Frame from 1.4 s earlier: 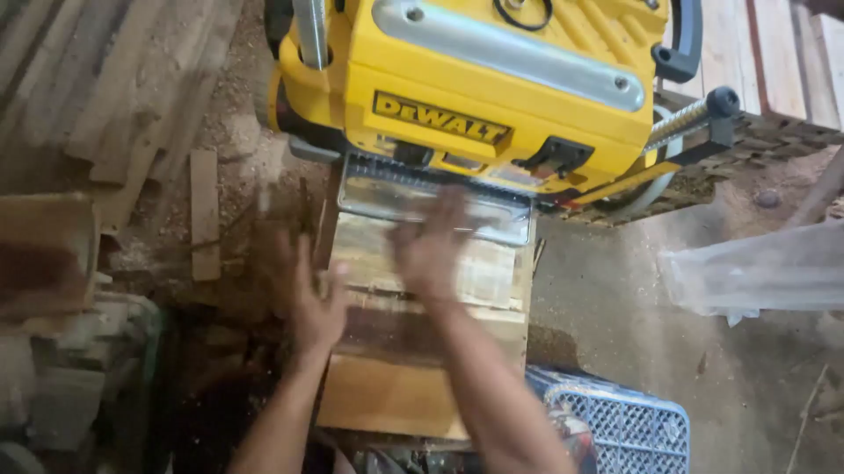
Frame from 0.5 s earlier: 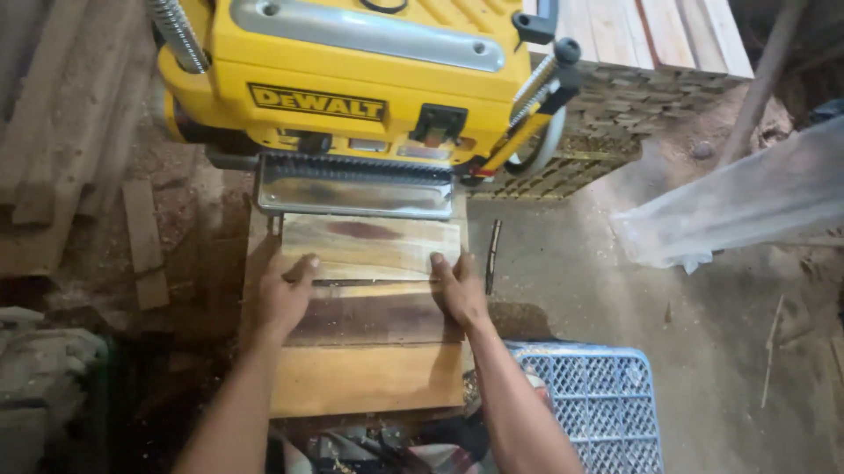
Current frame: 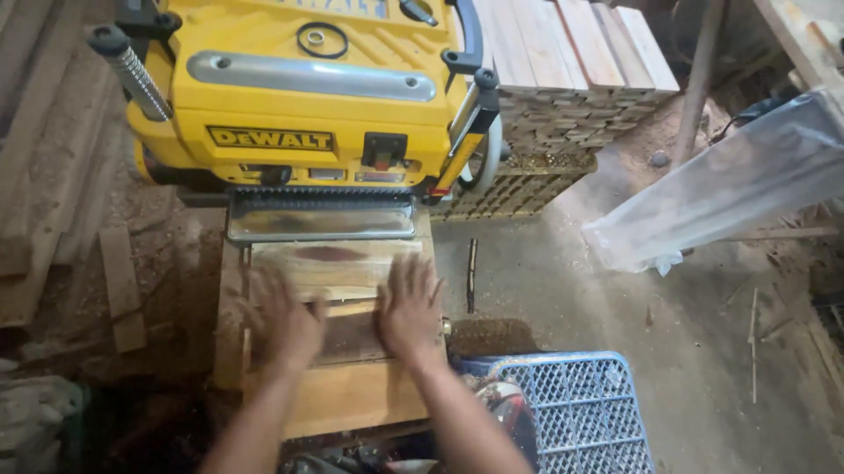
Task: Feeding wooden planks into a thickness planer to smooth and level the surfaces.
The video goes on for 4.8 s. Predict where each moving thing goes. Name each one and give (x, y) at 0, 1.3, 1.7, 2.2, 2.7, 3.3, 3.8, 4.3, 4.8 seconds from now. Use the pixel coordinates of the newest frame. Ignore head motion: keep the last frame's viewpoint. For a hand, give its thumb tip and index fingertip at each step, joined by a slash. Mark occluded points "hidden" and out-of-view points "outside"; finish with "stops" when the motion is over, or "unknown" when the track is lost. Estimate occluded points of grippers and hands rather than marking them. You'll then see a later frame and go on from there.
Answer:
pale plank with a reddish knot: hidden hidden hidden outside outside outside outside (596, 435) (348, 317)
left hand: (320, 299)/(276, 267) (369, 333)/(327, 296) (369, 330)/(326, 295) (384, 334)/(343, 313) outside outside outside outside/(546, 420) (343, 373)/(315, 327)
right hand: (376, 285)/(397, 255) (376, 333)/(396, 296) (378, 335)/(397, 295) outside/(594, 452) outside outside outside outside (386, 381)/(397, 344)

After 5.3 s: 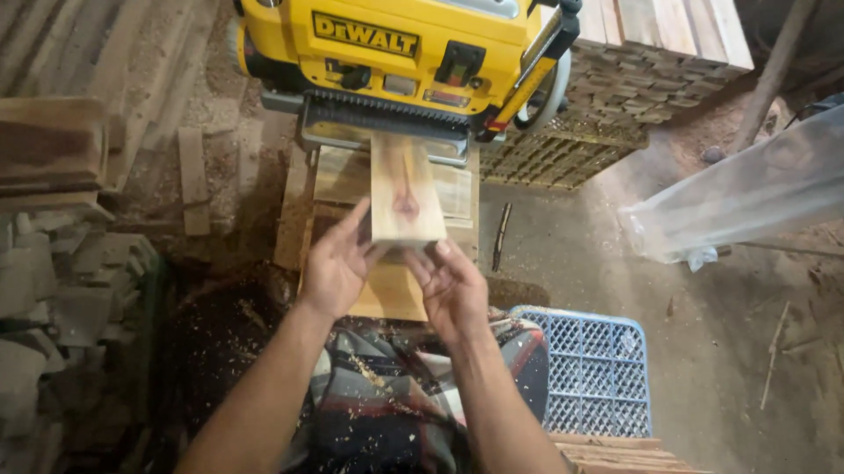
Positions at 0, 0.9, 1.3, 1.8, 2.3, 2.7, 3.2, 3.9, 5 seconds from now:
pale plank with a reddish knot: (405, 191) (391, 202) (389, 191) (392, 172) (389, 169) (396, 158) (397, 158) (396, 136) (392, 115)
left hand: (352, 217)/(366, 194) (383, 295)/(357, 241) (378, 276)/(355, 230) (384, 247)/(362, 208) (379, 242)/(349, 190) (386, 220)/(357, 188) (384, 231)/(360, 148) (383, 170)/(364, 140) (385, 193)/(363, 141)
right hand: (439, 247)/(431, 223) (395, 281)/(420, 253) (389, 268)/(421, 242) (392, 247)/(423, 216) (384, 249)/(432, 198) (393, 228)/(439, 177) (396, 228)/(431, 154) (406, 180)/(428, 147) (407, 182)/(429, 141)

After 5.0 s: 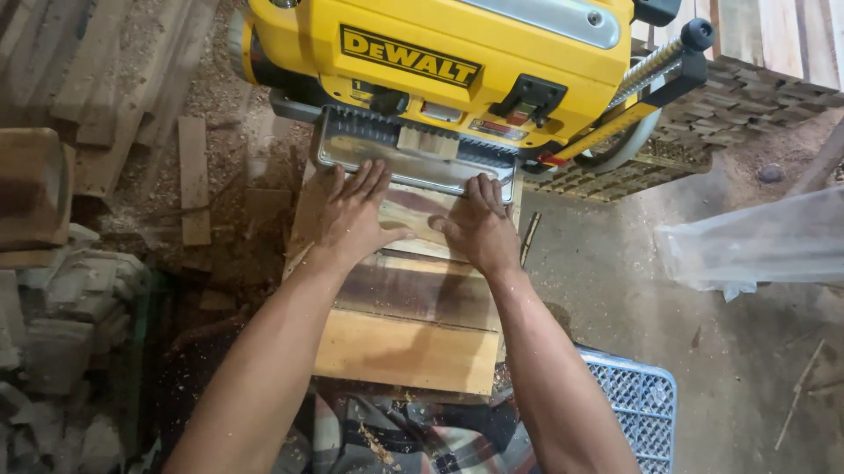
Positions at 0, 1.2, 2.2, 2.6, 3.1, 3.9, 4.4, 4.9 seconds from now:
left hand: (410, 235)/(390, 171) (409, 231)/(390, 172) (415, 230)/(389, 171) (415, 229)/(388, 171) (414, 227)/(388, 171) (415, 258)/(396, 215) (334, 207)/(342, 205) (641, 473)/(656, 450)
right hand: (438, 225)/(469, 176) (430, 223)/(469, 176) (433, 216)/(471, 180) (434, 215)/(471, 177) (444, 200)/(491, 171) (570, 261)/(607, 260) (560, 349)/(566, 339) outside

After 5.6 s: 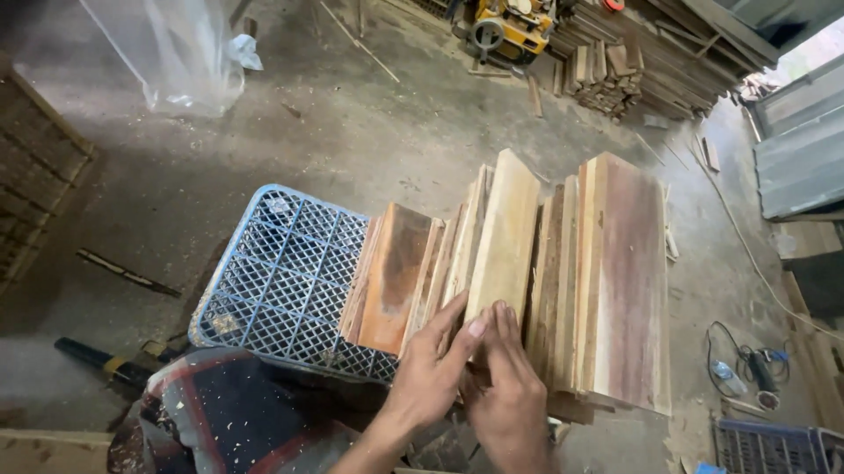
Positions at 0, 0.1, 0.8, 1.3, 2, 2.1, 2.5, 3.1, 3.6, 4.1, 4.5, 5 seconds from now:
plain yellowish plank: (504, 240) (506, 239) (455, 257) outside outside outside outside outside outside outside outside outside
left hand: (481, 323)/(467, 292) (487, 314)/(470, 290) (426, 302)/(425, 271) outside/(18, 455) outside outside outside outside outside outside outside outside
right hand: (456, 366)/(488, 312) (459, 360)/(493, 312) (455, 360)/(495, 307) outside/(94, 410) outside outside outside outside outside outside outside outside

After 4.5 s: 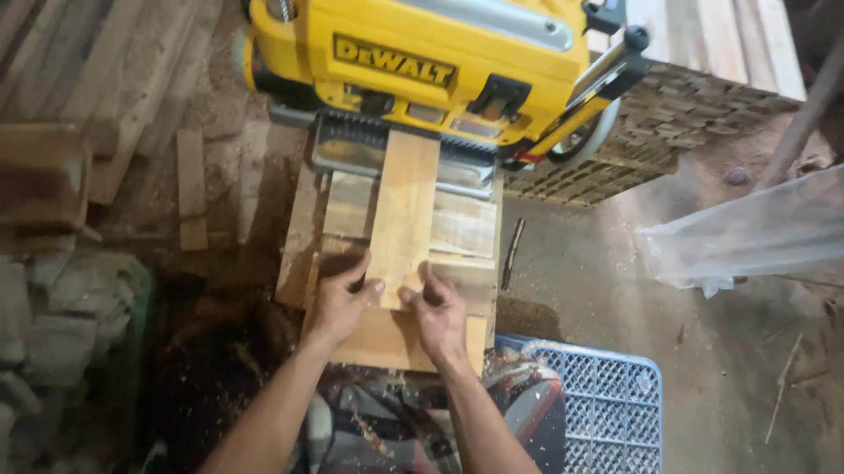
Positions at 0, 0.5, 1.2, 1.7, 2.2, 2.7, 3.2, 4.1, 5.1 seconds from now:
plain yellowish plank: (405, 219) (402, 224) (387, 230) (136, 217) outside outside outside hidden hidden
left hand: (381, 294)/(367, 261) (382, 291)/(366, 258) (370, 296)/(355, 263) (157, 361)/(105, 297) outside outside outside outside outside
right hand: (400, 295)/(422, 269) (406, 294)/(429, 268) (395, 317)/(417, 280) (218, 330)/(246, 263) outside outside outside outside outside

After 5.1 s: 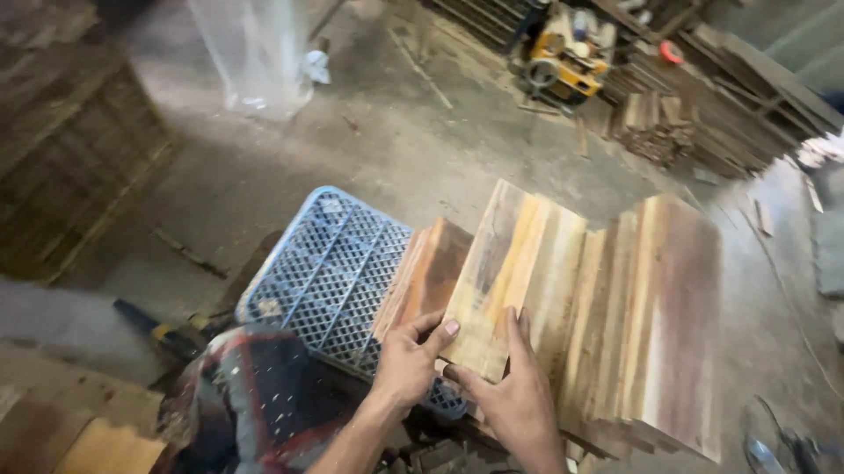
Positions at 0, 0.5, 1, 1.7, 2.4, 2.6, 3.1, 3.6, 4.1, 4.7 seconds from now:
plank with grey and orange streaks: (498, 279) (139, 332) outside outside outside outside outside outside outside outside
left hand: (456, 324)/(457, 315) (221, 366)/(230, 349) outside outside outside outside outside outside outside outside
right hand: (451, 370)/(514, 308) (262, 395)/(266, 308) outside outside outside outside outside outside outside outside

